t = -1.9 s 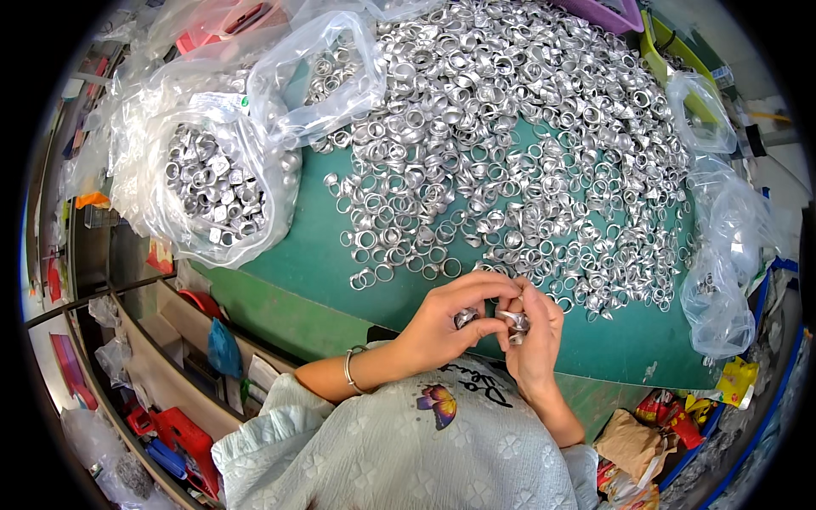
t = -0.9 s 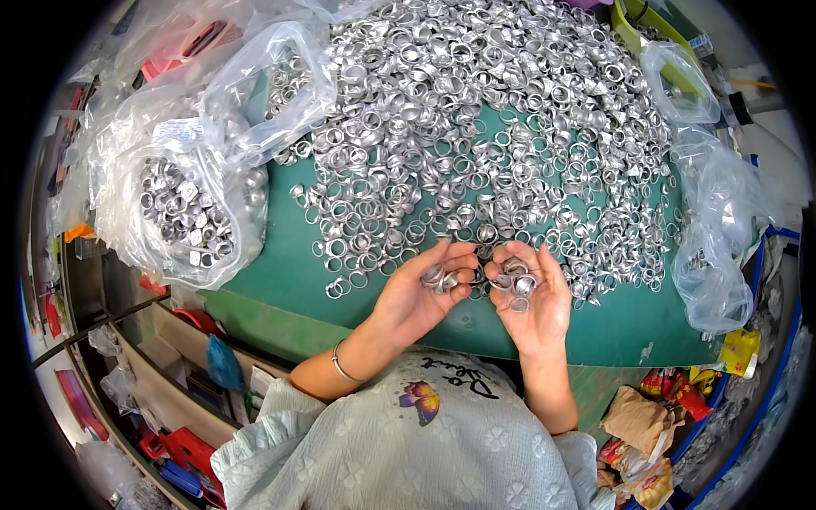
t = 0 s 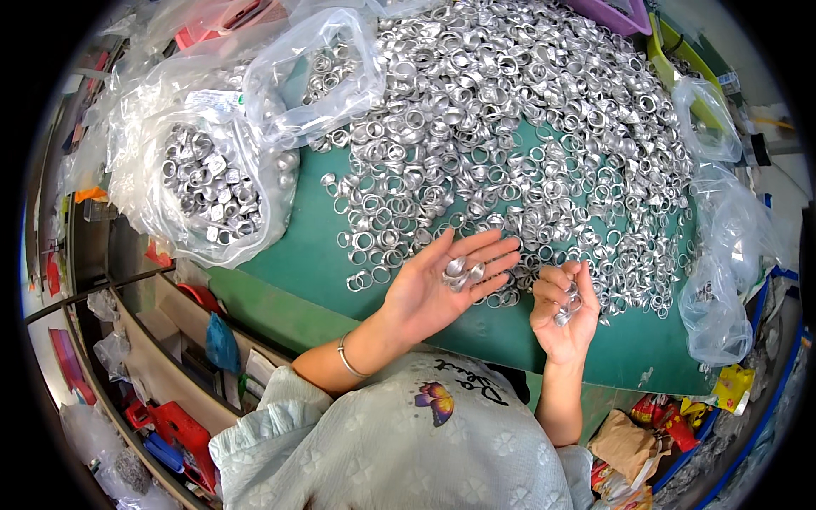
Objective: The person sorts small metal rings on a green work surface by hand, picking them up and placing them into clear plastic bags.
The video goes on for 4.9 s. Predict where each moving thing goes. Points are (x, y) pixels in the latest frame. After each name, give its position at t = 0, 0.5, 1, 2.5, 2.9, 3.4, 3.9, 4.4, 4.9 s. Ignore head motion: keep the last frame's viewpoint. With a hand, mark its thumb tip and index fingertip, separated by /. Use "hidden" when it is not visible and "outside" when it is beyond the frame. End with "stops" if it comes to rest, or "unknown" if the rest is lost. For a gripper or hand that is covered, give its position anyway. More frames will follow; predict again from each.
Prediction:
handful of silver metal rings: (462, 272) (468, 270) (478, 292) (488, 252) (477, 248) hidden hidden hidden (549, 275)
handful of silver metal rings: (566, 306) (544, 323) (542, 310) hidden hidden (588, 302) stops
left hand: (449, 229)/(498, 231) (446, 234)/(495, 234) (481, 314)/(513, 251) (522, 258)/(522, 254) (500, 242)/(511, 232) (503, 222)/(514, 209) (510, 258)/(538, 248) (543, 218)/(568, 208) (570, 285)/(592, 261)
right hand: (584, 262)/(577, 267) (553, 288)/(535, 278) (514, 300)/(514, 282) (523, 241)/(510, 237) (566, 240)/(574, 234) (608, 266)/(600, 258) (578, 234)/(584, 218) (579, 223)/(583, 219) (589, 274)/(580, 277)

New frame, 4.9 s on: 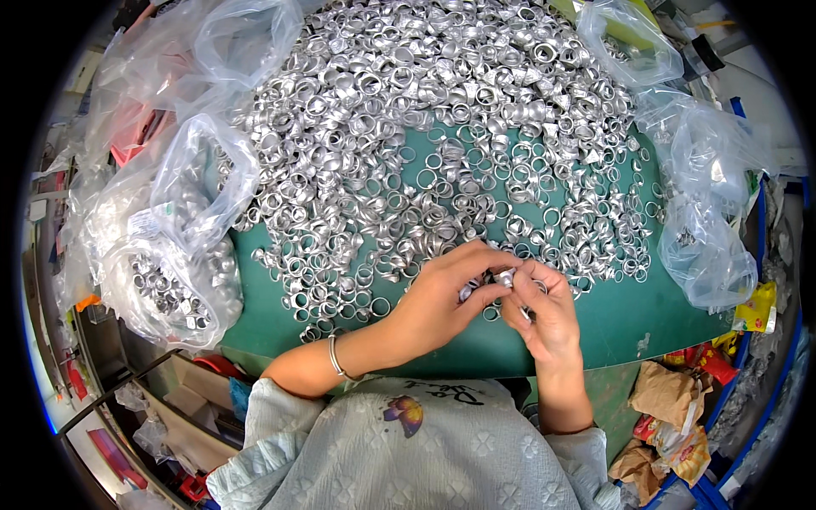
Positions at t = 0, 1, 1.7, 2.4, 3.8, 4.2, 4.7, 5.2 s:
handful of silver metal rings: (468, 289) hidden hidden (469, 326) (478, 189) (472, 241) (465, 280) hidden
handful of silver metal rings: (528, 310) (568, 300) (550, 272) (558, 331) (549, 194) hidden hidden hidden
left hand: (497, 292)/(514, 261) (495, 210)/(496, 209) (505, 234)/(514, 221) (495, 298)/(497, 327) (496, 187)/(504, 174) (495, 236)/(506, 216) (500, 293)/(512, 253) (486, 141)/(490, 125)
right hand: (517, 274)/(509, 279) (578, 262)/(560, 267) (517, 261)/(523, 247) (527, 318)/(532, 310) (528, 183)/(537, 185) (520, 184)/(525, 186) (508, 268)/(506, 279) (536, 163)/(542, 161)

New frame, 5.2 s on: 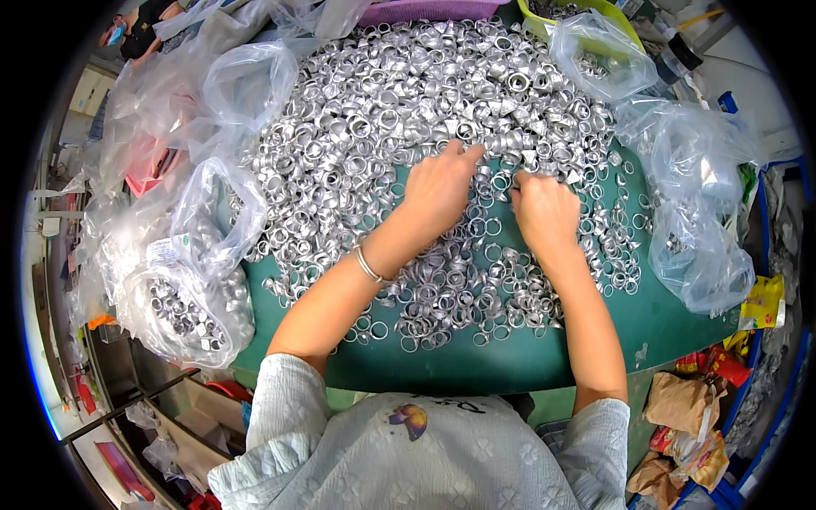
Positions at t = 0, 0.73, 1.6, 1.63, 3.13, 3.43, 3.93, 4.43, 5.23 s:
handful of silver metal rings: hidden hidden hidden hidden (342, 377) (348, 376) (356, 368) (327, 341) (341, 347)
handful of silver metal rings: hidden hidden hidden hidden hidden (389, 281) (397, 365) (403, 340) (403, 344)
left hand: (471, 172)/(474, 156) (447, 219)/(460, 202) (394, 290)/(418, 263) (394, 295)/(418, 266) (353, 358)/(350, 349) (362, 358)/(358, 346) (380, 363)/(370, 331) (345, 327)/(335, 308) (359, 332)/(352, 323)
right hand: (521, 189)/(527, 186) (497, 201)/(495, 188) (522, 262)/(522, 249) (524, 262)/(524, 249) (363, 279)/(368, 273) (372, 279)/(377, 271) (388, 330)/(381, 346) (398, 328)/(388, 304) (365, 299)/(368, 293)

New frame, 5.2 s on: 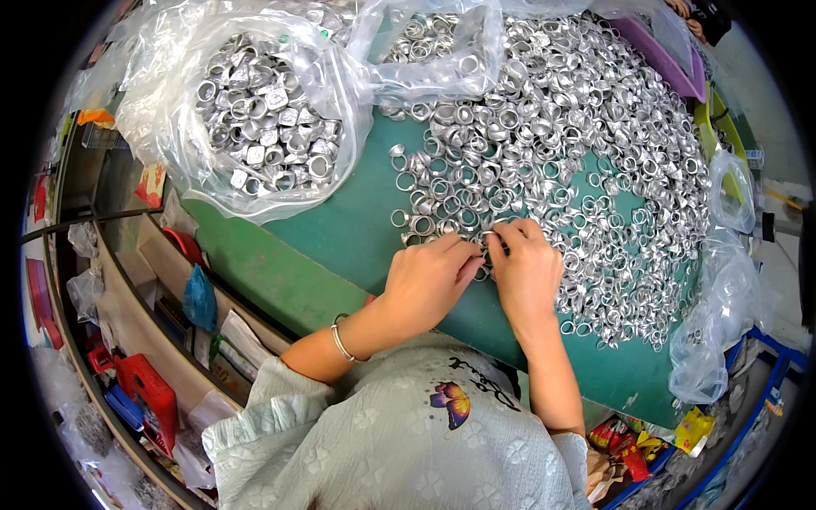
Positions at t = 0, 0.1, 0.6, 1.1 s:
handful of silver metal rings: (449, 271) (450, 273) (456, 308) (441, 308)
handful of silver metal rings: (531, 302) (531, 302) (531, 305) (511, 297)
left hand: (476, 265)/(476, 253) (475, 273)/(478, 255) (492, 312)/(509, 280) (478, 306)/(489, 275)
right hand: (499, 235)/(504, 231) (508, 241)/(508, 237) (495, 293)/(488, 286) (524, 262)/(496, 257)

